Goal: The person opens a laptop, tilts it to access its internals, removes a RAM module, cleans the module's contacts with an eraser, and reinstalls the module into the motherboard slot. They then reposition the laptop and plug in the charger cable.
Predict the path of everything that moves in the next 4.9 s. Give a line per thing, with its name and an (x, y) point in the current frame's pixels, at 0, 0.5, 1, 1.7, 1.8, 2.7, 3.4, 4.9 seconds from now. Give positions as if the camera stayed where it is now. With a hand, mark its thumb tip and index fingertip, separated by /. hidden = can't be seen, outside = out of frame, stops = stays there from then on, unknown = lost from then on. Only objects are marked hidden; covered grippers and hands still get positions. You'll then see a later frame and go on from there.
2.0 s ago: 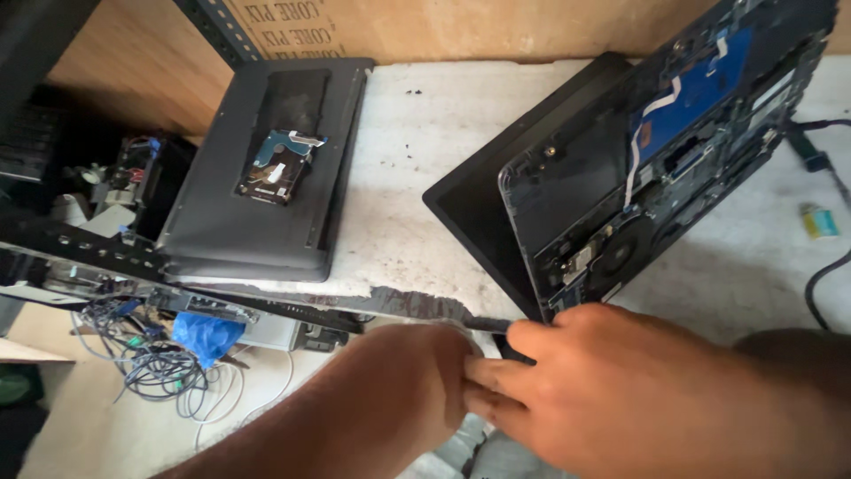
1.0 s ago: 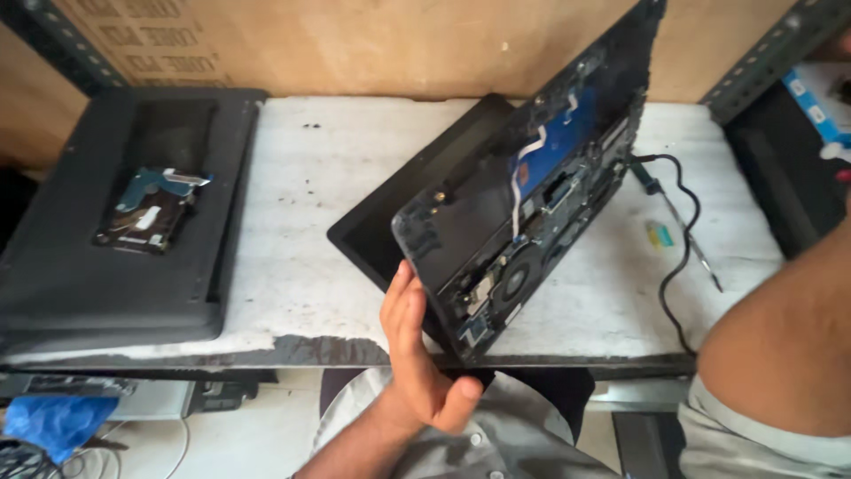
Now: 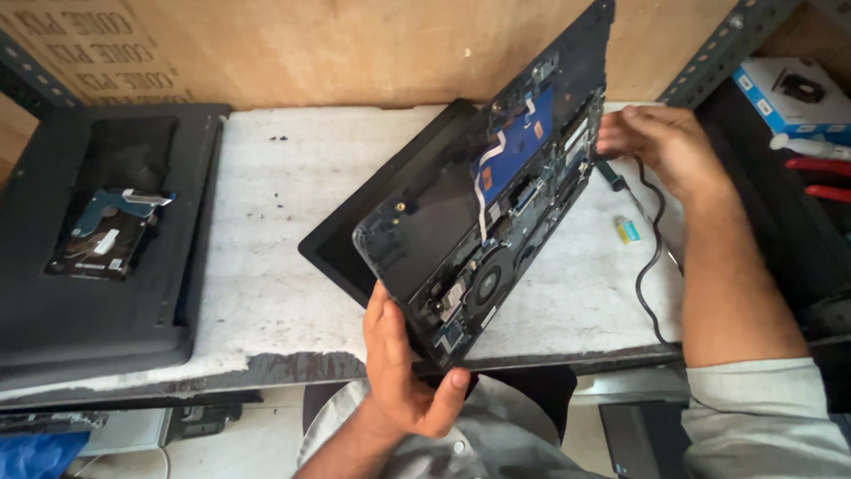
dark grey laptop with bottom cover removed: (479, 206) (473, 207) (474, 210) (437, 190) (430, 183) (445, 174) (436, 178) (435, 176)
left hand: (457, 365)/(384, 297) (451, 363)/(387, 297) (429, 357)/(389, 296) (343, 311)/(298, 250) (325, 299)/(285, 239) (314, 240)/(279, 194) (322, 268)/(284, 229) (337, 264)/(288, 213)
right hand: (627, 114)/(606, 121) (627, 121)/(603, 116) (624, 126)/(599, 129) (624, 134)/(592, 141) (622, 140)/(590, 148) (630, 185)/(596, 189) (611, 205)/(585, 215) (611, 238)/(606, 243)

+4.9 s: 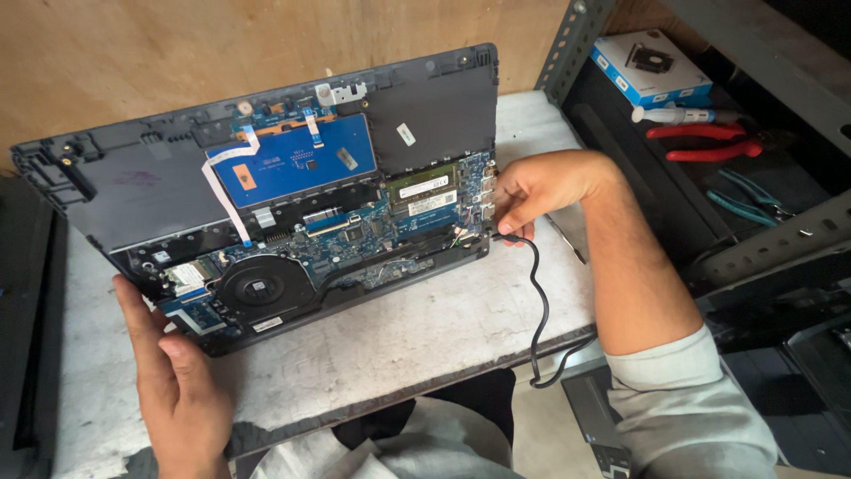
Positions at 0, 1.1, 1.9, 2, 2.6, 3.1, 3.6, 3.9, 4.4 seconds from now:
dark grey laptop with bottom cover removed: (293, 206) (296, 207) (298, 207) (298, 206) (371, 192) (378, 188) (378, 191) stops
left hand: (172, 334)/(117, 282) (159, 346)/(140, 293) (148, 352)/(135, 300) (157, 351)/(133, 298) (248, 339)/(211, 288) (299, 346)/(208, 283) stops
right hand: (505, 231)/(503, 236) (504, 209)/(494, 213) (514, 129)/(501, 142) (513, 129)/(502, 142) (559, 97)/(558, 115) (564, 115)/(551, 135) (549, 203)/(539, 203) (554, 220)/(545, 218) (539, 228)/(545, 226)

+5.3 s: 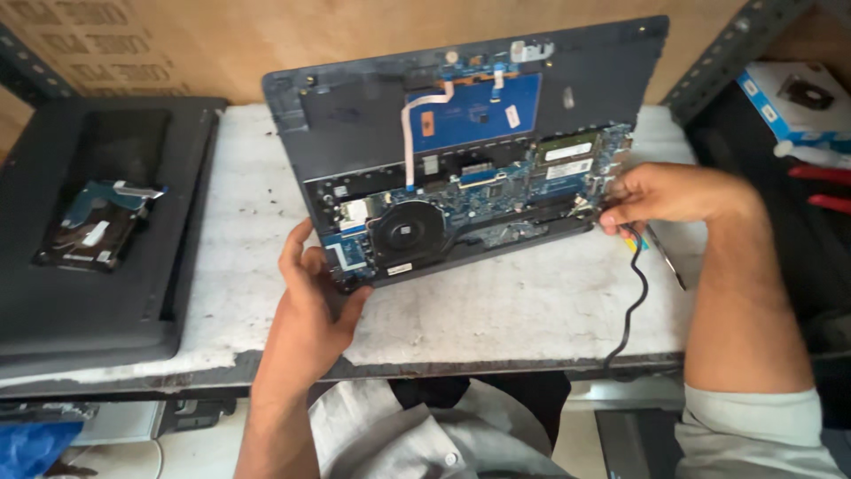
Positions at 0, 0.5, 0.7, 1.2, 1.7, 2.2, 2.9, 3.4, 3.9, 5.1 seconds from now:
dark grey laptop with bottom cover removed: (465, 160) (479, 158) (482, 156) (463, 200) (475, 235) (473, 235) (473, 232) (472, 227) stops
black charger cable: (641, 295) (641, 295) (641, 295) (641, 295) (641, 295) (641, 295) (641, 295) (641, 295) (641, 295) (627, 283)
left hand: (364, 294)/(303, 221) (313, 189)/(210, 121) (369, 110)/(315, 26) (421, 268)/(415, 209) (429, 364)/(410, 363) (301, 374)/(355, 319) (362, 312)/(373, 293) (343, 308)/(370, 286) (340, 297)/(363, 293) (336, 292)/(361, 291)
right hand: (609, 225)/(608, 231) (607, 224)/(609, 227) (607, 223)/(608, 227) (639, 218)/(616, 214) (631, 228)/(603, 228) (622, 228)/(601, 232) (615, 230)/(595, 228) (621, 226)/(607, 226) (622, 232)/(612, 230) (642, 177)/(632, 178)

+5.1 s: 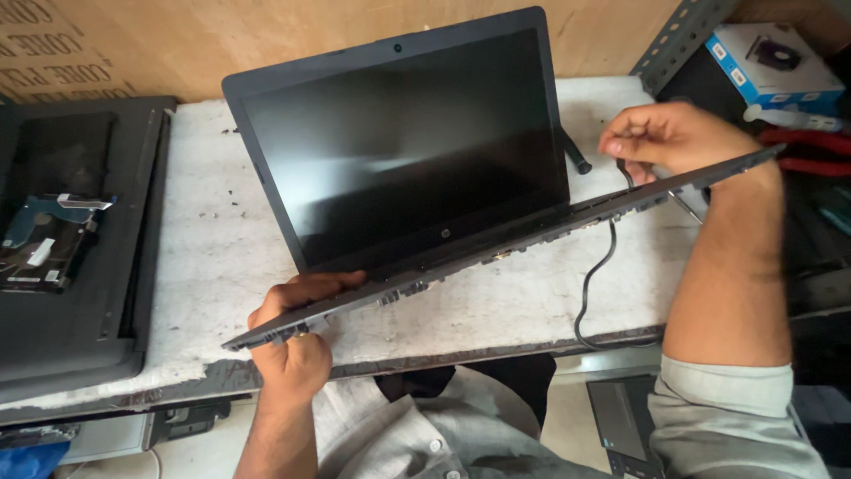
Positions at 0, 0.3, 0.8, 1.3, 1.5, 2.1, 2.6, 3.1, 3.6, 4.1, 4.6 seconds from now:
dark grey laptop with bottom cover removed: (439, 213) (432, 212) (407, 206) (394, 200) (385, 209) (384, 211) (412, 209) (422, 209) (414, 203) (418, 205) (416, 213)
black charger cable: (598, 263) (612, 267) (674, 407) (655, 375) (635, 360) (630, 351) (630, 353) (629, 341) (623, 349) stops
left hand: (297, 295)/(325, 291) (288, 312)/(317, 292) (279, 302)/(297, 289) (250, 290)/(275, 277) (235, 303)/(267, 287) (231, 325)/(269, 306) (261, 316)/(288, 322) (264, 308)/(291, 285) (241, 257)/(278, 261) (263, 258)/(233, 237) (278, 242)/(252, 221)
right hand: (611, 151)/(602, 153) (658, 163)/(660, 153) outside (662, 325)/(673, 289) (654, 254)/(663, 230) (601, 231)/(596, 220) (601, 235)/(596, 224) (608, 227)/(607, 215) (641, 227)/(651, 198) (591, 220)/(582, 187) (574, 215)/(562, 191)

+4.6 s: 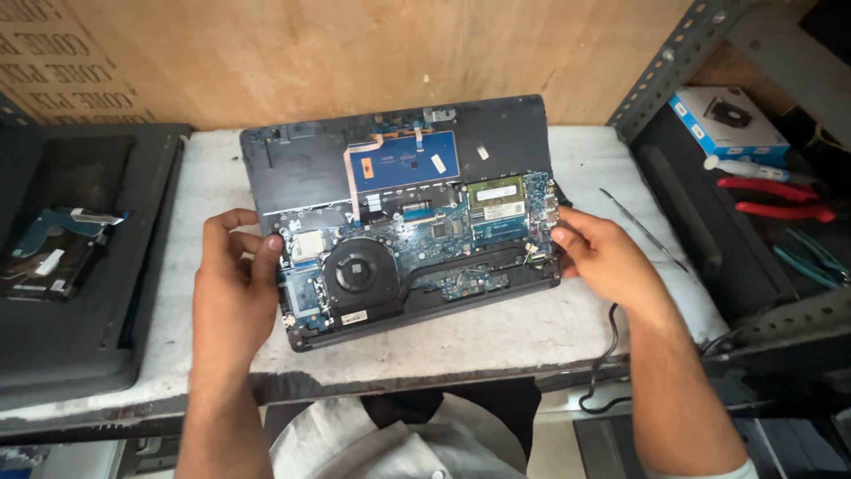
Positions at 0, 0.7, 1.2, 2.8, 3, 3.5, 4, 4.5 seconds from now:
green RAM module with white label: (496, 193) (496, 193) (496, 193) (496, 193) (496, 193) (496, 193) (496, 193) (467, 193)
left hand: (279, 240)/(257, 219) (286, 232)/(268, 218) (288, 235)/(274, 226) (285, 253)/(275, 259) (283, 252)/(276, 255) (288, 249)/(282, 245) (299, 242)/(284, 231) (418, 220)/(441, 200)
right hand: (556, 235)/(545, 213) (548, 225)/(546, 214) (547, 223)/(543, 209) (554, 238)/(552, 236) (545, 242)/(549, 238) unknown

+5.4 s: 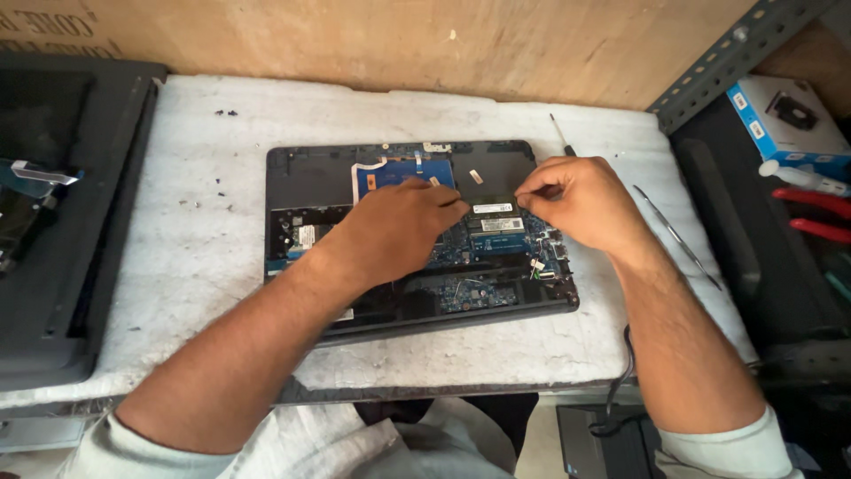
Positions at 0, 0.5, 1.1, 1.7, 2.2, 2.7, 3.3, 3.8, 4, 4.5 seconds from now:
green RAM module with white label: (493, 208) (493, 205) (507, 221) (462, 202) (484, 210) (497, 220) (499, 234) (515, 269) (511, 266) (520, 279)
small eraser in yellow and teal sleeve: hidden hidden hidden (618, 248) (593, 215) (537, 239) (521, 269) (551, 299) (527, 323) (540, 334)
left hand: (426, 234)/(461, 209) (438, 232)/(461, 207) (496, 266)/(511, 179) (458, 256)/(501, 161) (471, 282)/(512, 157) (491, 299)/(526, 161) (496, 311)/(531, 172) (500, 356)/(551, 213) (502, 352)/(545, 212) (506, 364)/(554, 225)
right hand: (525, 202)/(521, 194) (514, 198)/(512, 193) (528, 205)/(522, 199) (615, 260)/(614, 232) (598, 228)/(605, 184) (531, 260)/(558, 239) (522, 283)/(544, 263) (546, 321)/(574, 301) (537, 330)/(563, 313) (545, 338)/(577, 324)

